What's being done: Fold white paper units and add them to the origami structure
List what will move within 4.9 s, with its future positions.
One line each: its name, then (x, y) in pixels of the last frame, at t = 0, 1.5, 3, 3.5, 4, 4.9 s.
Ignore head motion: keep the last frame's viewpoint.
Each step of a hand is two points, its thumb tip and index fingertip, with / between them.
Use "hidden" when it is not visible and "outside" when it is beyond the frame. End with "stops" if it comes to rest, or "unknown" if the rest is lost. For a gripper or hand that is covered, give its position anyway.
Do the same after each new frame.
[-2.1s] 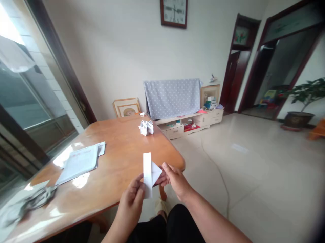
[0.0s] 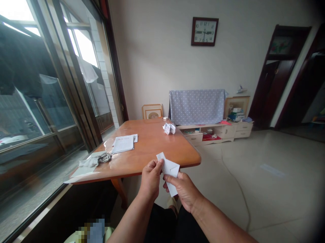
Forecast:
folded white paper unit: (170, 172) (169, 176) (171, 175) (172, 173) (175, 179) (169, 172)
left hand: (163, 160)/(162, 168) (154, 158)/(158, 162) (166, 169)/(163, 171) (165, 169)/(164, 171) (169, 172)/(171, 178) (171, 176)/(172, 172)
right hand: (164, 175)/(162, 176) (166, 182)/(163, 184) (176, 173)/(172, 173) (179, 171)/(173, 174) (184, 168)/(177, 175) (177, 177)/(181, 164)

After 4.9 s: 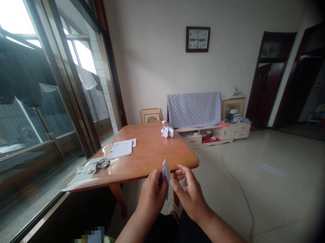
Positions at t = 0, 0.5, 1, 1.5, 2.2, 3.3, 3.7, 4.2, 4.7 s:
folded white paper unit: (166, 175) (172, 173) (173, 175) (171, 181) (170, 182) (171, 180) (174, 176) (176, 175) (177, 174)
left hand: (167, 179)/(168, 175) (167, 180)/(170, 174) (167, 182)/(168, 171) (164, 180)/(169, 173) (166, 181)/(172, 180) (167, 184)/(170, 189) (170, 179)/(176, 180) (166, 168)/(174, 178) (176, 174)/(181, 178)
right hand: (174, 180)/(177, 167) (174, 176)/(175, 172) (175, 177)/(175, 178) (177, 179)/(173, 176) (176, 181)/(173, 168) (178, 190)/(176, 191) (178, 186)/(178, 186) (181, 178)/(183, 177) (183, 177)/(183, 174)

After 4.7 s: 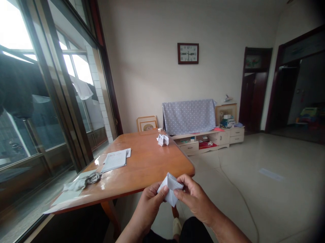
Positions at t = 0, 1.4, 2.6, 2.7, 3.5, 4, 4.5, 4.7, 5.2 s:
folded white paper unit: (171, 188) (175, 191) (170, 182) (170, 180) (168, 194) (176, 204) (178, 206) (178, 210) (180, 208)
left hand: (169, 188)/(174, 191) (171, 192)/(175, 192) (166, 186)/(163, 178) (163, 184)/(165, 179) (163, 190)/(164, 189) (172, 190)/(171, 187) (175, 192)/(172, 194) (174, 194)/(172, 195) (176, 195)/(175, 192)
right hand: (176, 190)/(176, 188) (177, 189)/(180, 193) (178, 186)/(176, 190) (178, 188)/(174, 190) (174, 198)/(175, 187) (182, 193)/(179, 190) (184, 194)/(178, 189) (183, 196)/(177, 195) (184, 191)/(182, 191)

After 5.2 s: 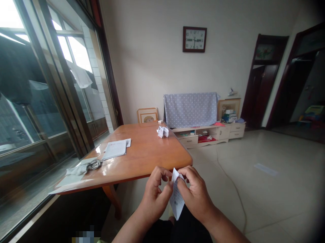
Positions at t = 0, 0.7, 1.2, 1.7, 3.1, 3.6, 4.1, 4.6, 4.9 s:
folded white paper unit: (176, 194) (175, 191) (178, 194) (178, 199) (177, 197) (181, 190) (174, 179) (174, 182) (174, 183)
left hand: (172, 182)/(172, 180) (172, 184)/(175, 179) (174, 185)/(174, 174) (170, 180)/(169, 182) (172, 180)/(174, 178) (175, 191)/(175, 190) (171, 182)/(166, 184) (172, 179)/(165, 179) (171, 176)/(165, 168)
right hand: (181, 179)/(178, 179) (181, 183)/(177, 182) (181, 182)/(175, 180) (181, 187)/(175, 187) (180, 177)/(181, 182) (182, 171)/(180, 174) (179, 181)/(176, 177) (181, 170)/(179, 169) (179, 172)/(178, 177)

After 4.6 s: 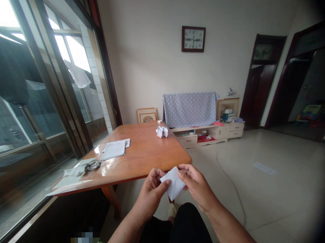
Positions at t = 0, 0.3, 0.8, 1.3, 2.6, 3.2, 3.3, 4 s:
folded white paper unit: (173, 183) (173, 184) (173, 180) (167, 191) (158, 184) (159, 186) stops
left hand: (171, 180)/(164, 179) (170, 177)/(164, 169) (169, 176)/(174, 178) (166, 179)/(167, 181) (154, 171)/(154, 175) (155, 170)/(156, 174) (156, 170)/(156, 174) (158, 173)/(158, 177)
right hand: (180, 171)/(178, 169) (178, 172)/(177, 177) (179, 170)/(178, 175) (169, 183)/(168, 182) (169, 187)/(171, 177) (169, 177)/(168, 183) (169, 178)/(168, 184) (168, 183)/(167, 188)

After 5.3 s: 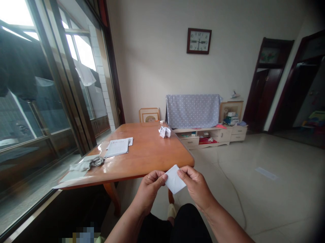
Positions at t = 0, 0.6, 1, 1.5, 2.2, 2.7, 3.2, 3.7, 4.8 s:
folded white paper unit: (175, 180) (169, 164) (165, 159) stops
left hand: (166, 176)/(165, 181) (166, 162)/(164, 166) (161, 155)/(161, 154) (166, 161)/(170, 160) (167, 160)/(171, 158) stops
right hand: (180, 171)/(179, 176) (173, 158)/(173, 161) (171, 156)/(172, 158) (172, 157)/(173, 159) (169, 159)/(167, 156) (172, 162)/(169, 156) (168, 174)/(168, 161) (167, 176)/(167, 163) (169, 161)/(167, 156)

